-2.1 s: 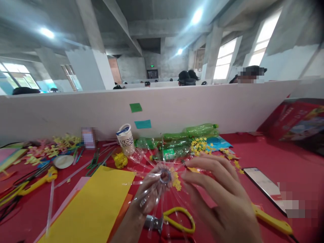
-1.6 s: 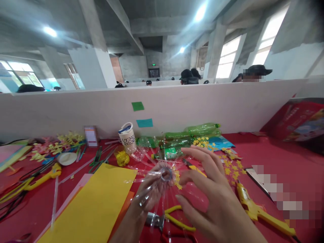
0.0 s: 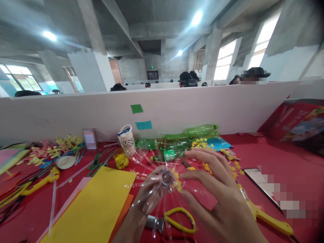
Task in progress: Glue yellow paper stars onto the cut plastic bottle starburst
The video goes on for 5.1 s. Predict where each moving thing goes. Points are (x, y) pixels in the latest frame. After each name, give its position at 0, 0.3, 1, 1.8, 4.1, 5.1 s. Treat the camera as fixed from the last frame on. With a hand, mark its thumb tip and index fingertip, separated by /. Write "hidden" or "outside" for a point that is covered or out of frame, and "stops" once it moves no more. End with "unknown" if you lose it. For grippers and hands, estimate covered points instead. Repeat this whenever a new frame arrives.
right hand: (186, 187)/(181, 181) (189, 185)/(182, 183) (190, 176)/(185, 178) (183, 187)/(178, 187) (189, 182)/(183, 179) (177, 189)/(175, 195)

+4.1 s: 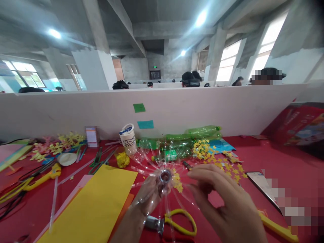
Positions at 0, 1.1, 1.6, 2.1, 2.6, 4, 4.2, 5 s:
clear plastic bottle starburst: (165, 177) (168, 181) (165, 178) (168, 178) (149, 176) (161, 226) (160, 228) (166, 216)
left hand: (163, 168)/(168, 171) (170, 175)/(172, 175) (169, 173)/(171, 174) (166, 171)/(171, 175) (147, 170)/(153, 167) (158, 203)/(161, 196) (146, 200)/(149, 193) (139, 187)/(142, 178)
right hand: (194, 184)/(187, 181) (181, 190)/(178, 196) (185, 195)/(180, 192) (200, 168)/(198, 173) (184, 211)/(184, 212) (175, 194)/(176, 195) unknown

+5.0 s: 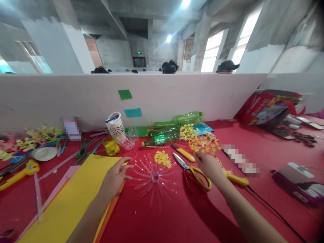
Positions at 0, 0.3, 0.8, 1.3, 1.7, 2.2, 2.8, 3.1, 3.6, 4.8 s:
clear plastic bottle starburst: (155, 178) (155, 178) (155, 178) (155, 178) (155, 178) (155, 178) (160, 188) (164, 201) stops
yellow hot glue gun: (228, 175) (221, 170) (206, 170) (191, 170) (188, 169) (202, 144) (188, 143) (189, 141) (188, 142) (179, 150)
left hand: (132, 167)/(133, 160) (125, 172)/(132, 159) (172, 193)/(174, 188) (190, 202)/(188, 222) (187, 198)/(193, 213) (180, 190)/(183, 192) (150, 150)/(154, 157) (153, 161)/(154, 162) (167, 161)/(169, 159) (170, 159)/(165, 153)
right hand: (197, 157)/(195, 158) (234, 178)/(226, 173) (214, 184)/(209, 171) (191, 188)/(189, 171) (190, 185)/(188, 170) (198, 156)/(198, 148) (185, 154)/(183, 155) (187, 154)/(185, 154) (186, 156)/(184, 155) (173, 160)/(174, 162)

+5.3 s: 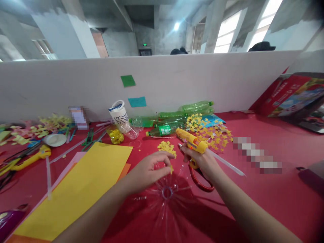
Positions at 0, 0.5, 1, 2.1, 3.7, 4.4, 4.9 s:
clear plastic bottle starburst: (167, 192) (167, 192) (167, 192) (167, 192) (167, 192) (167, 192) (164, 179)
yellow hot glue gun: (192, 142) (185, 155) (184, 152) (191, 153) (196, 155) (192, 165) (200, 158)
small yellow paper star: (172, 169) (166, 163) (166, 164) (176, 162) (159, 147) (173, 168) (180, 162)
left hand: (172, 165)/(171, 169) (167, 164)/(167, 168) (167, 163)/(168, 167) (173, 164)/(174, 168) (160, 149)/(161, 151) (172, 166)/(174, 169) (164, 177)/(164, 173)
right hand: (183, 148)/(183, 151) (184, 168)/(181, 166) (182, 164)/(181, 164) (180, 157)/(181, 159) (181, 159)/(183, 163) (178, 163)/(179, 166) (184, 161)/(186, 162)

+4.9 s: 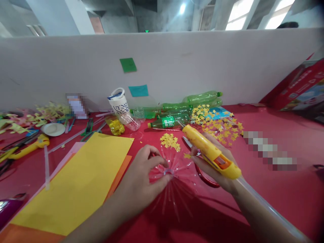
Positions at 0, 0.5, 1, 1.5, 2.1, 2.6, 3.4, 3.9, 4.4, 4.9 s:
clear plastic bottle starburst: (168, 174) (168, 174) (165, 174) (165, 174) (165, 173) (168, 167) (166, 173) (164, 178) (172, 170) (173, 163)
yellow hot glue gun: (212, 153) (195, 168) (191, 174) (187, 174) (186, 174) (189, 168) (190, 179) (190, 182) (204, 166) (201, 161)
small yellow paper star: (187, 156) (179, 174) (176, 178) (175, 178) (176, 178) (176, 175) hidden hidden (174, 171) (174, 168)
left hand: (168, 172)/(169, 168) (171, 176)/(173, 172) (177, 176)/(175, 174) (171, 174)/(171, 168) (176, 175)/(173, 169) (176, 179)/(177, 175) unknown
right hand: (192, 155)/(195, 156) (185, 173)/(186, 176) (183, 178)/(183, 179) (179, 178)/(183, 178) (178, 178)/(182, 177) (180, 173)/(185, 173) (183, 180)/(183, 181) (180, 187)/(182, 184) (190, 168)/(187, 170) (188, 164)/(189, 168)

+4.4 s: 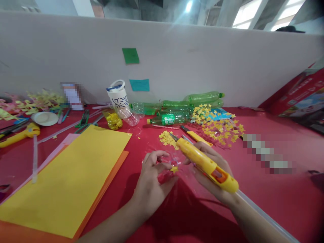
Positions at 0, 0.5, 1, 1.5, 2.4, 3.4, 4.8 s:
clear plastic bottle starburst: (172, 168) (173, 161) (176, 161) (177, 160) (175, 162) (175, 162) (181, 165)
yellow hot glue gun: (207, 165) (204, 160) (196, 155) (192, 154) (191, 153) (192, 153) (213, 139)
small yellow paper star: (174, 169) (174, 166) (181, 169) (180, 166) (176, 167) (176, 164) (186, 158)
left hand: (174, 174)/(170, 169) (172, 173)/(174, 169) (179, 169)/(183, 171) (178, 167)/(183, 167) (175, 171)/(177, 170) (174, 167)/(176, 167) (156, 137)/(150, 151)
right hand: (191, 167)/(189, 169) (190, 163)/(190, 167) (187, 164)/(192, 165) (187, 167)/(187, 162) (184, 164)/(188, 162) (184, 163)/(188, 163) (204, 150)/(201, 145)

